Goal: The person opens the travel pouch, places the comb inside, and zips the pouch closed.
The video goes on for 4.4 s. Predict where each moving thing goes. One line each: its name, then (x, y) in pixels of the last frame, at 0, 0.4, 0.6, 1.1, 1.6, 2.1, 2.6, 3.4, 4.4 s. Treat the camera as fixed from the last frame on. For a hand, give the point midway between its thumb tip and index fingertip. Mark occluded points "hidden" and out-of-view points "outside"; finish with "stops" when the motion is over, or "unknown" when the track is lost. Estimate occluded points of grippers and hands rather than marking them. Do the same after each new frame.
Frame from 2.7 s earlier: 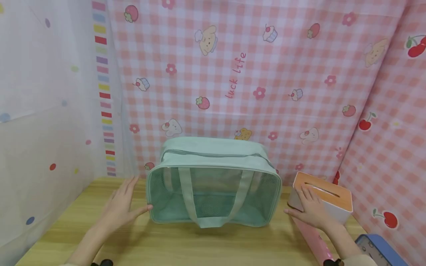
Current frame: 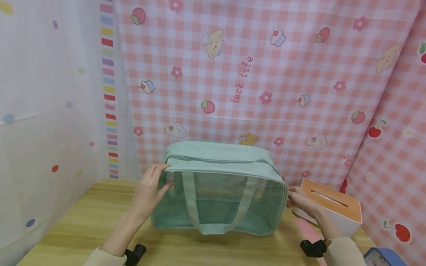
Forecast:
right hand: (278, 191) (281, 189) (281, 188) (284, 183) (281, 176) (281, 171) (276, 163) (265, 158) (244, 155)

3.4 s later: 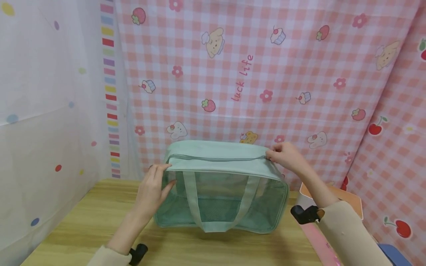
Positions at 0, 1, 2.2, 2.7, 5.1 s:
pink comb: (319, 242) (319, 242) (319, 242) (319, 242) (303, 154)
right hand: (265, 156) (245, 153) (196, 150) (175, 158) (313, 157)

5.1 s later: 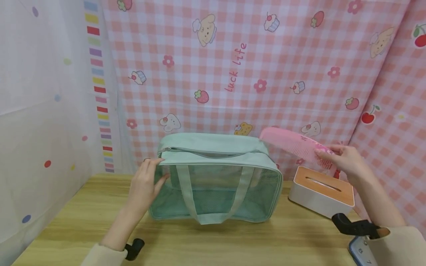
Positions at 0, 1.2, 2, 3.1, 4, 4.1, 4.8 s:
pink comb: (297, 146) (222, 179) (211, 196) stops
right hand: (306, 148) (233, 155) (185, 147) (173, 148) (195, 143) (197, 143) (216, 143)

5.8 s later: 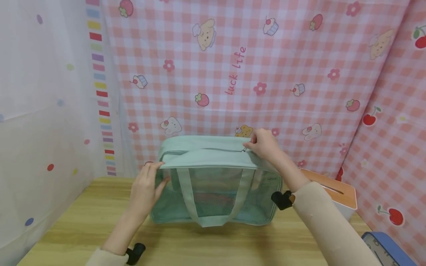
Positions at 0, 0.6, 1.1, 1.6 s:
right hand: (246, 144) (257, 143) (267, 146) unknown

